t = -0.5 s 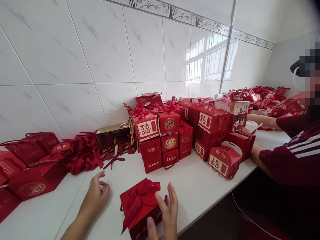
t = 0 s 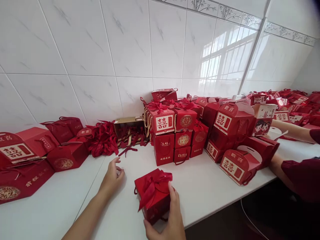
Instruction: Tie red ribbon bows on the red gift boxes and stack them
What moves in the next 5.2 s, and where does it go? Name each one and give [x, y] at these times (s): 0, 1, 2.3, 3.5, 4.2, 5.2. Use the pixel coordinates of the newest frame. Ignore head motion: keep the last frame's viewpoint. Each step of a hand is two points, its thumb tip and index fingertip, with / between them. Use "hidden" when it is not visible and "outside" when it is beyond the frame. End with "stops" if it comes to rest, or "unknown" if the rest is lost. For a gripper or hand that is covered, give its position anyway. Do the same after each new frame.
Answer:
red gift box with bow and cord handles: [154, 195] [209, 113] [202, 114] [202, 120] stops
left hand: [123, 168]/[120, 158] [124, 167]/[120, 157] [125, 168]/[122, 159] [123, 167]/[122, 160] [122, 173]/[122, 169] [131, 173]/[135, 164]
right hand: [152, 218]/[172, 185] [201, 119]/[222, 106] [198, 119]/[202, 109] [152, 174]/[149, 161] [130, 164]/[133, 154] [131, 159]/[128, 166]

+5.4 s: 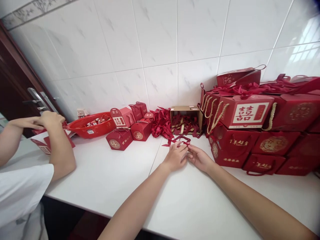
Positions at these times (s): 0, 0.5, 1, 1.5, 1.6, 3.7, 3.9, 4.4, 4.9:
red gift box with rounded flaps and gold emblem: [141, 130] [141, 130] [141, 130] [141, 130] [141, 130] [183, 151] [182, 164] [189, 164] [195, 174]
red satin ribbon: [173, 142] [184, 142] [192, 140] [170, 157] [170, 156] [268, 176] [277, 178] [243, 170] [249, 173]
left hand: [186, 157]/[191, 149] [180, 150]/[182, 138] [173, 149]/[172, 136] [162, 138]/[155, 134] [156, 137]/[149, 134] [171, 153]/[176, 149] [169, 167]/[177, 159] [182, 154]/[185, 148] [186, 166]/[190, 159]
right hand: [188, 145]/[186, 145] [193, 140]/[191, 140] [188, 146]/[186, 148] [173, 171]/[178, 176] [173, 170]/[177, 176] [266, 109]/[270, 120] [238, 138]/[251, 149] [211, 154]/[216, 158] [215, 159]/[222, 165]

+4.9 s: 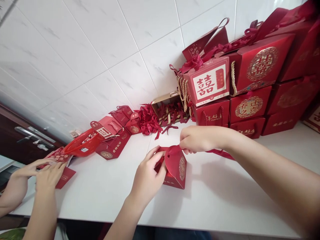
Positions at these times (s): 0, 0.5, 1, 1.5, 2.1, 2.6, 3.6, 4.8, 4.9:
red gift box with rounded flaps and gold emblem: [172, 167] [177, 173] [177, 174] [173, 177] [174, 177] [172, 183] [174, 192] [182, 193] [182, 193]
red satin ribbon: [218, 153] [182, 155] [194, 168] [186, 162] [178, 157] [179, 175] [176, 184] [184, 177] [178, 175]
left hand: [164, 161]/[169, 152] [165, 165]/[168, 161] [155, 154]/[157, 151] [149, 156]/[147, 153] [153, 162]/[151, 156] [151, 170]/[152, 161] [147, 174]/[154, 170] [155, 181]/[148, 194] [150, 179]/[142, 193]
right hand: [185, 147]/[190, 152] [187, 154]/[192, 163] [169, 147]/[167, 150] [161, 152]/[163, 155] [162, 135]/[168, 143] [160, 157]/[165, 164] [157, 172]/[156, 179] [195, 170]/[212, 180] [198, 170]/[210, 173]

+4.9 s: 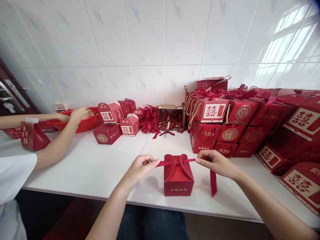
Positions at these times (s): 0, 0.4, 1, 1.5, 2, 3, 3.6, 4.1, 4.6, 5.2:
red satin ribbon: [180, 162] [179, 160] [181, 162] [180, 160] [182, 158] [183, 158] [186, 117] [180, 134] [180, 136] [183, 132]
left hand: [161, 159]/[150, 169] [162, 157]/[151, 167] [160, 179]/[160, 189] [148, 155]/[152, 151] [152, 129]/[155, 127] [177, 109]/[179, 111] [186, 118]/[183, 130] [175, 129]/[174, 138] [179, 133]/[184, 139] [168, 150]/[167, 138]
right hand: [196, 160]/[201, 166] [209, 157]/[210, 161] [197, 188]/[198, 194] [210, 160]/[203, 159] [211, 137]/[210, 133] [206, 109]/[204, 113] [191, 118]/[189, 121] [192, 131]/[182, 134] [192, 137]/[183, 135] [206, 134]/[199, 135]

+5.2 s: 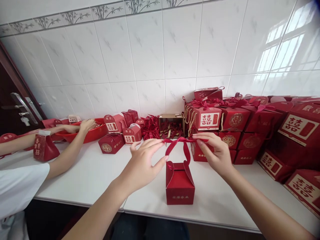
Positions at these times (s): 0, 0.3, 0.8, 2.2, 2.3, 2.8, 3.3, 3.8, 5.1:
red gift box with rounded flaps and gold emblem: [180, 185] [180, 185] [180, 185] [183, 186] [183, 186] [179, 185] [179, 187] [178, 183] [204, 167]
red satin ribbon: [180, 140] [178, 165] [181, 169] [182, 171] [182, 171] [180, 170] [179, 173] [177, 172] [199, 157]
left hand: [166, 157]/[166, 146] [132, 174]/[131, 169] [167, 167]/[163, 166] [175, 176]/[183, 173] [175, 176]/[184, 171] [178, 178]/[183, 175] [181, 180]/[181, 176] [171, 172]/[167, 173] [187, 166]/[183, 156]
right hand: [200, 142]/[195, 142] [225, 162]/[231, 171] [194, 166]/[195, 166] [178, 176]/[180, 178] [180, 176]/[181, 177] [184, 175]/[186, 175] [185, 177]/[181, 174] [194, 173]/[193, 173] [206, 171]/[202, 163]

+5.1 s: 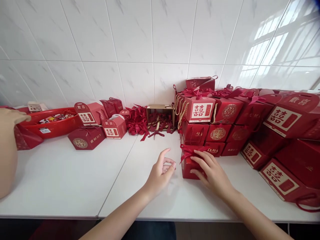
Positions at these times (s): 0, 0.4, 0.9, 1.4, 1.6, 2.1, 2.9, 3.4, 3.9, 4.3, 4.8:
red gift box with rounded flaps and gold emblem: [194, 163] [190, 156] stops
red satin ribbon: [189, 153] [190, 146] stops
red satin ribbon: [145, 136] [145, 136] [144, 139] [150, 141] [153, 144] [134, 162] [141, 150] stops
red floral-patterned gift box: hidden hidden hidden [93, 130] [93, 130] [103, 134] [104, 134] [105, 133] [121, 131] [129, 134] [129, 134]
short dark red handle with gold ends: [157, 135] [157, 135] [157, 135] [157, 135] [157, 135] [157, 135] [157, 135] [156, 134] [154, 140] [154, 116] [143, 113]
left hand: [175, 164]/[172, 152] [149, 157]/[147, 152] [149, 147]/[148, 148] [148, 147]/[148, 150] [142, 140]/[142, 141] [115, 138]/[104, 132] [108, 140]/[95, 140] [108, 141]/[97, 140] [121, 138]/[113, 134] [131, 115]/[122, 108] [148, 119]/[144, 123]
right hand: [195, 168]/[191, 159] [190, 172]/[186, 161] [151, 152]/[148, 143] [155, 157]/[150, 151] [157, 159]/[154, 159] [124, 221]/[127, 220] [152, 144]/[150, 142] [160, 134]/[164, 132] [158, 136]/[160, 135] [156, 108]/[156, 115] [149, 109]/[143, 112]

